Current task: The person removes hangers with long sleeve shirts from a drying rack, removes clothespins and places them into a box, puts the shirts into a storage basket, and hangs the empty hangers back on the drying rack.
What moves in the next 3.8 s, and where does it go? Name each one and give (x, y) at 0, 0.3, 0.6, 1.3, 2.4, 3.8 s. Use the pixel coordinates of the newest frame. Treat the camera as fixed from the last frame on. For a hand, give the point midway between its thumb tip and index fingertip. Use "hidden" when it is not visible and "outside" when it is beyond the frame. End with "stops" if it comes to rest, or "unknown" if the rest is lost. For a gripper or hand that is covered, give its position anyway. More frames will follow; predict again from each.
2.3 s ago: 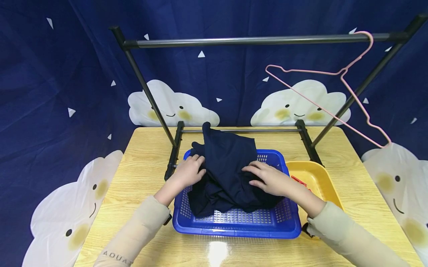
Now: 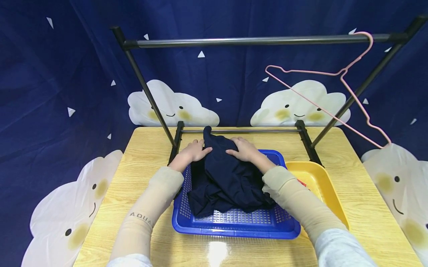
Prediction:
left hand: (209, 143) (210, 143) (210, 148) (211, 148) (220, 183) (229, 182)
right hand: (230, 145) (230, 146) (230, 146) (231, 152) (244, 180) (245, 186)

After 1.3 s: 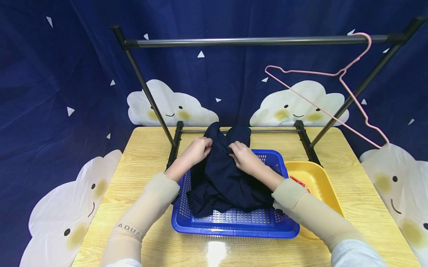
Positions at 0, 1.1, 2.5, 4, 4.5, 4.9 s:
dark navy long-sleeve shirt: (228, 176) (232, 180) stops
left hand: (211, 148) (220, 182) (228, 181) (210, 152) (208, 142) (209, 143)
right hand: (231, 151) (244, 180) (244, 186) (246, 163) (236, 150) (233, 148)

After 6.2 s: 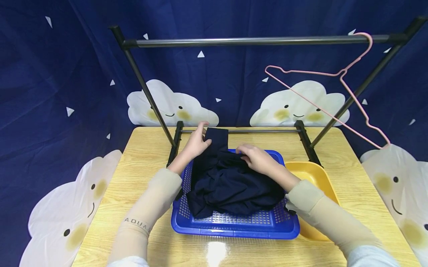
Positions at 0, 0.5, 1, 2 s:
left hand: (212, 132) (219, 153) (223, 176) (220, 198)
right hand: (241, 155) (248, 166) (251, 179) (243, 193)

